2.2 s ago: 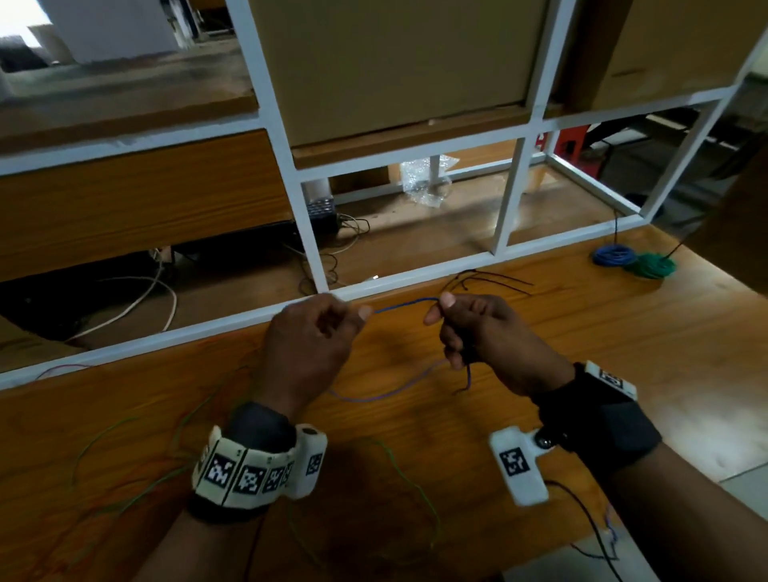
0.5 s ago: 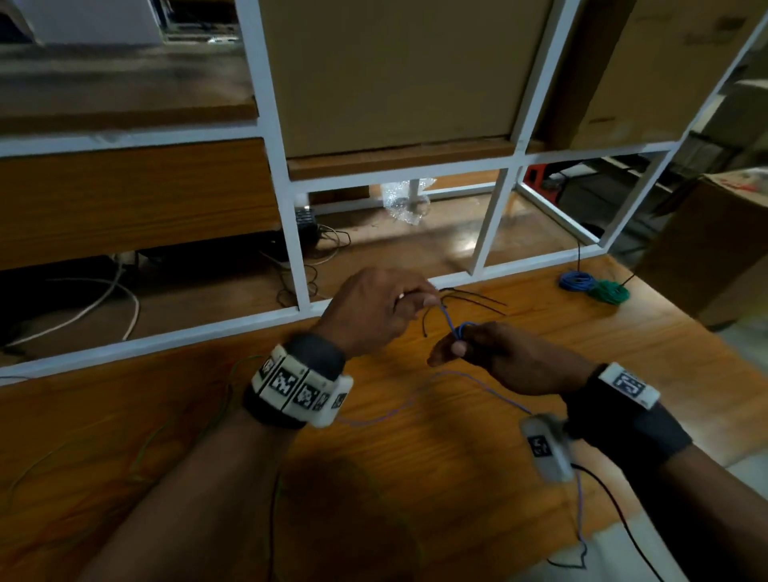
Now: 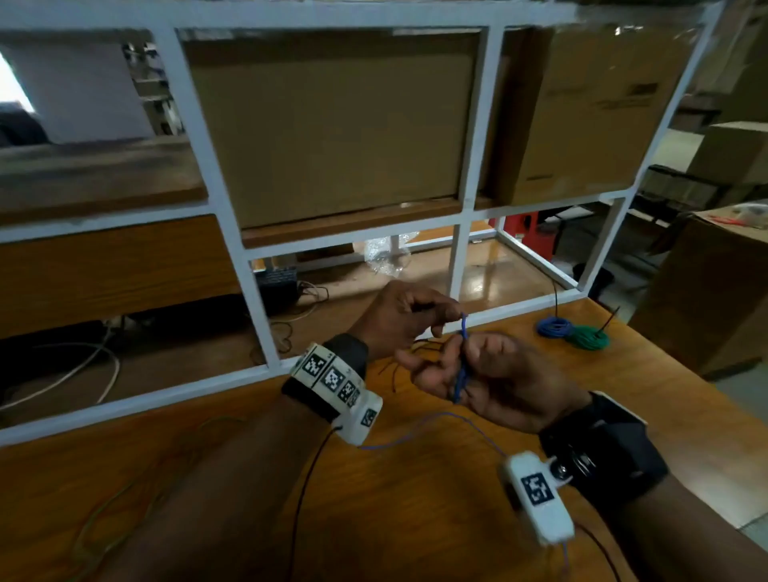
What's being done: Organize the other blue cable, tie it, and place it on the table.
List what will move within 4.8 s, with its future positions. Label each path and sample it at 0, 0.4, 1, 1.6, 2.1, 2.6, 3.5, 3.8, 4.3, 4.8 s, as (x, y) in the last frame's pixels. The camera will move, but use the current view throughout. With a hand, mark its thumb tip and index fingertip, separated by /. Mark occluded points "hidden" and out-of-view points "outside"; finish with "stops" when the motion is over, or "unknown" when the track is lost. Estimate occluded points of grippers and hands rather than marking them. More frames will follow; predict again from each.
blue cable: (461, 366) (519, 310) (493, 330) (510, 270) (489, 291) (468, 359) (520, 274) (512, 316) (525, 340) (540, 281)
left hand: (449, 312)/(454, 312) (499, 335)/(498, 351) (488, 307)/(485, 314) (487, 295)/(504, 306) (470, 324)/(468, 326) (445, 303)/(441, 299) (471, 328)/(476, 342) (488, 316)/(485, 327) (513, 292)/(506, 297) (510, 277)/(523, 284)
right hand: (449, 348)/(427, 362) (546, 252)/(512, 247) (487, 341)/(485, 360) (537, 234)/(517, 228) (482, 320)/(474, 320) (451, 328)/(445, 361) (500, 281)/(484, 298) (499, 328)/(494, 353) (524, 366)/(486, 342) (545, 271)/(529, 239)

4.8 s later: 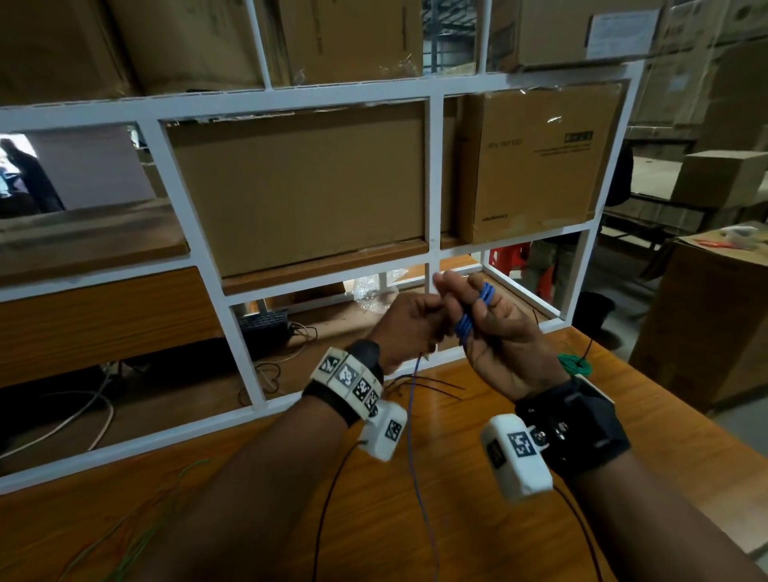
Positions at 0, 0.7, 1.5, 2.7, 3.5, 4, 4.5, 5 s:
blue cable: (473, 314) (492, 343) (478, 293) (526, 276) (465, 335) (488, 304) (482, 352) (477, 407)
left hand: (453, 312)/(464, 317) (423, 349)/(429, 361) (465, 288)/(477, 296) (445, 312)/(444, 313) (437, 318)/(445, 321) (447, 359)/(459, 378) (443, 353)/(445, 355) (466, 343)/(459, 339)
right hand: (467, 305)/(456, 278) (475, 352)/(490, 372) (491, 258)/(470, 260) (507, 288)/(491, 295) (470, 307)/(446, 319) (467, 305)/(444, 315) (472, 369)/(476, 391) (475, 409)/(444, 410)

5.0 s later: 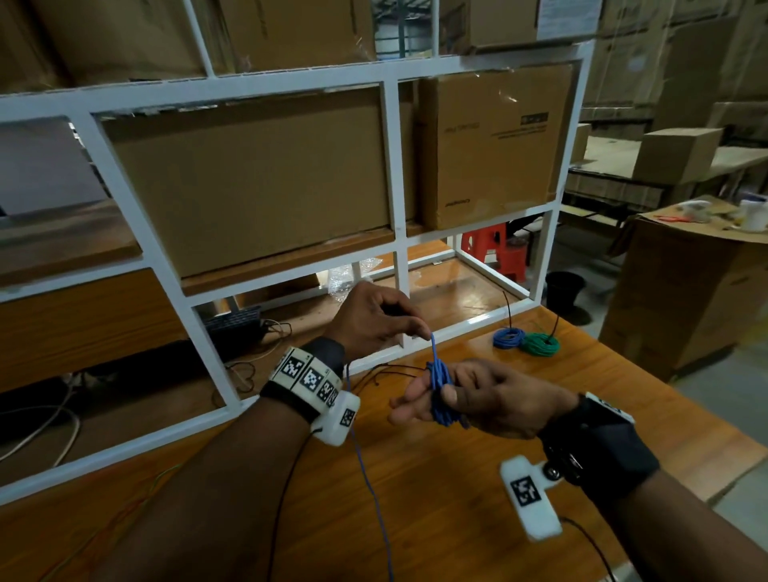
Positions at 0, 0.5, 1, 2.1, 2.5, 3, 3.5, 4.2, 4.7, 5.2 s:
blue cable: (440, 390) (456, 311) (495, 261) (427, 291) (472, 258) (413, 337) (408, 314) (443, 301) (389, 369) (421, 277)
left hand: (428, 329)/(421, 325) (415, 343)/(429, 352) (387, 345)/(395, 352) (394, 334)/(411, 336) (387, 346)/(393, 351) (397, 292)/(398, 292) (382, 305)/(391, 307) (360, 362)/(368, 381) (352, 283)/(357, 299) (383, 332)/(397, 340)
right hand: (437, 393)/(407, 396) (471, 282)/(440, 272) (476, 279)/(464, 273) (436, 264)/(407, 254) (453, 264)/(436, 264) (403, 358)/(393, 355) (403, 299)/(378, 290) (432, 319)/(426, 324) (385, 384)/(375, 391) (436, 251)/(412, 246)

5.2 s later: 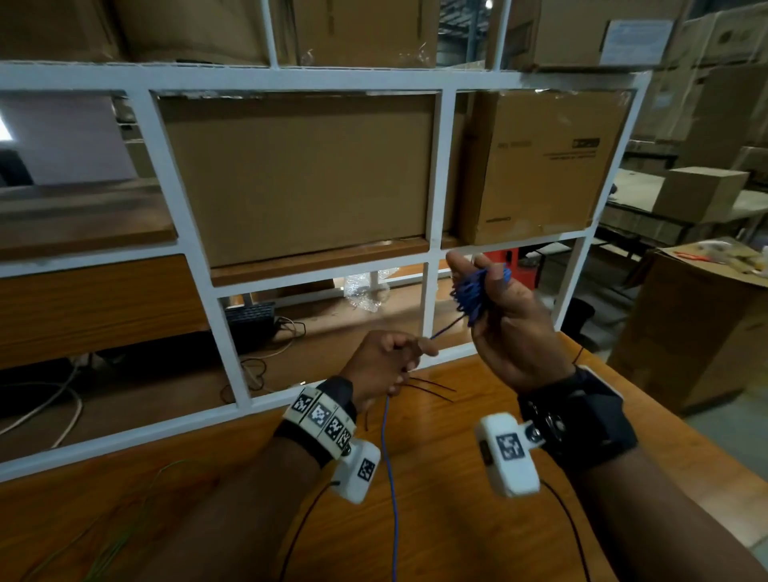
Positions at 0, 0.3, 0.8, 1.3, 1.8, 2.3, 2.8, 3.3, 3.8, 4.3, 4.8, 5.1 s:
blue cable: (472, 294) (483, 301) (436, 357) (472, 296) (453, 352) (419, 398) (462, 318) (414, 414) (437, 393) (462, 389) (444, 388) (433, 399)
left hand: (421, 346)/(435, 356) (411, 352)/(419, 361) (430, 314)/(428, 308) (414, 334)/(428, 340) (403, 355)/(403, 354) (409, 334)/(411, 334) (419, 387)/(422, 397) (390, 347)/(390, 347) (406, 358)/(421, 338) (443, 375)/(456, 354) (430, 369)/(438, 352) (418, 380)/(427, 360)
right hand: (494, 269)/(470, 261) (464, 306)/(447, 311) (429, 373)/(420, 380) (489, 265)/(462, 258) (435, 363)/(433, 374) (420, 391)/(395, 411) (446, 316)/(427, 319) (412, 436)/(400, 447) (435, 390)/(424, 402) (468, 377)/(456, 383) (449, 363)/(442, 376) (452, 381)/(440, 382)

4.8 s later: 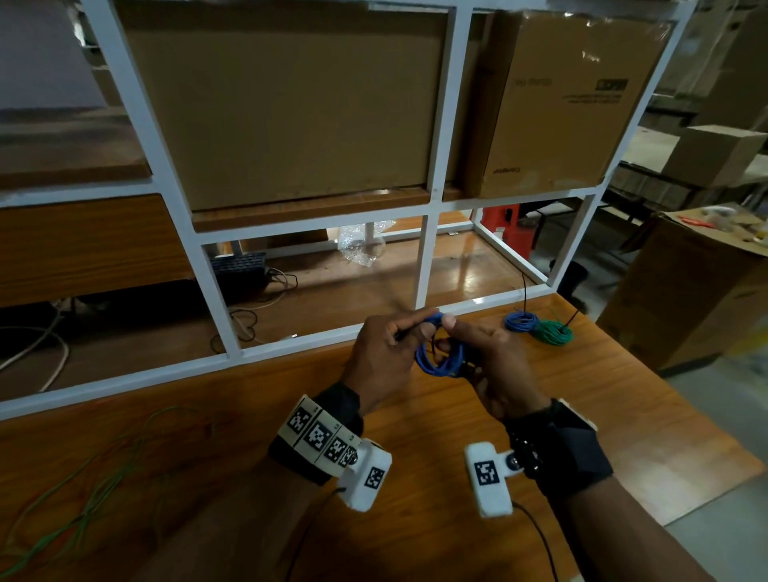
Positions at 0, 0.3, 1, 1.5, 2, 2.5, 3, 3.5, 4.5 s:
blue cable: (439, 347) (428, 358) (409, 377) (387, 414) (356, 435) (332, 423) (352, 424) (361, 433) (331, 458)
left hand: (426, 327)/(435, 310) (413, 338)/(423, 318) (405, 355)/(422, 333) (359, 362)/(392, 379) (351, 422)/(355, 401) (328, 408)/(328, 392) (339, 406)/(348, 390) (362, 422)/(363, 401) (325, 434)/(332, 441)
right hand: (446, 321)/(437, 334) (449, 340)/(435, 340) (421, 369)/(412, 346) (398, 395)/(388, 383) (359, 414)/(351, 408) (381, 416)/(382, 410) (391, 416)/(368, 394) (389, 425)/(375, 402) (348, 431)/(338, 432)

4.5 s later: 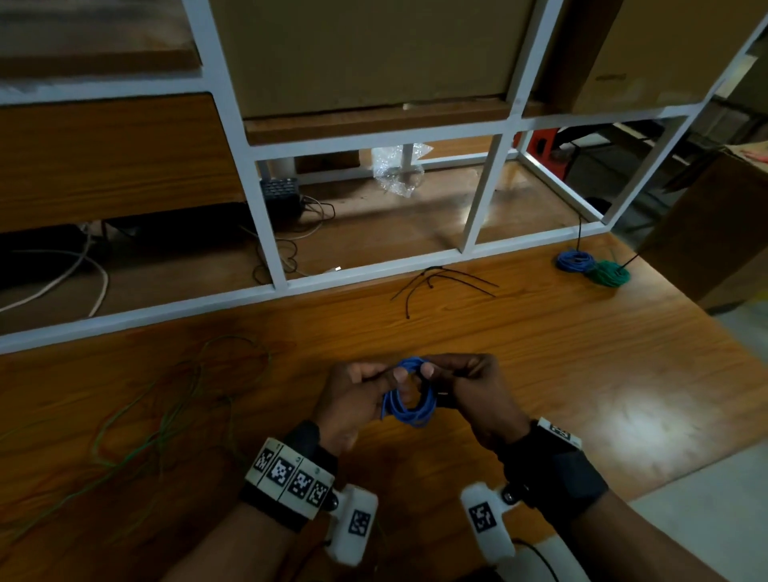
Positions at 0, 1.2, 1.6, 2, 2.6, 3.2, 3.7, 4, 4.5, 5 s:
blue cable: (410, 391) (416, 316) (408, 317) (408, 319) (418, 328) (437, 313) (421, 332) (425, 340) (423, 343) (386, 328)
black zip tie: (457, 280) (461, 264) (485, 283) (455, 320) (454, 333) (450, 328) (453, 345) (462, 345) (450, 368) (421, 341)
left hand: (403, 369)/(408, 375) (403, 305)/(414, 310) (396, 306)/(403, 315) (397, 312)/(401, 319) (412, 319)/(404, 317) (434, 315)/(396, 293) (418, 324)/(394, 315) (423, 333)/(402, 320) (424, 335)/(402, 319) (384, 319)/(363, 311)
right hand: (428, 366)/(417, 367) (459, 282)/(463, 284) (482, 287)/(477, 288) (461, 324)/(455, 328) (454, 337)/(447, 338) (446, 331)/(436, 330) (476, 355)/(480, 345) (480, 345)/(486, 331) (462, 325)/(461, 316) (450, 344)/(451, 330)

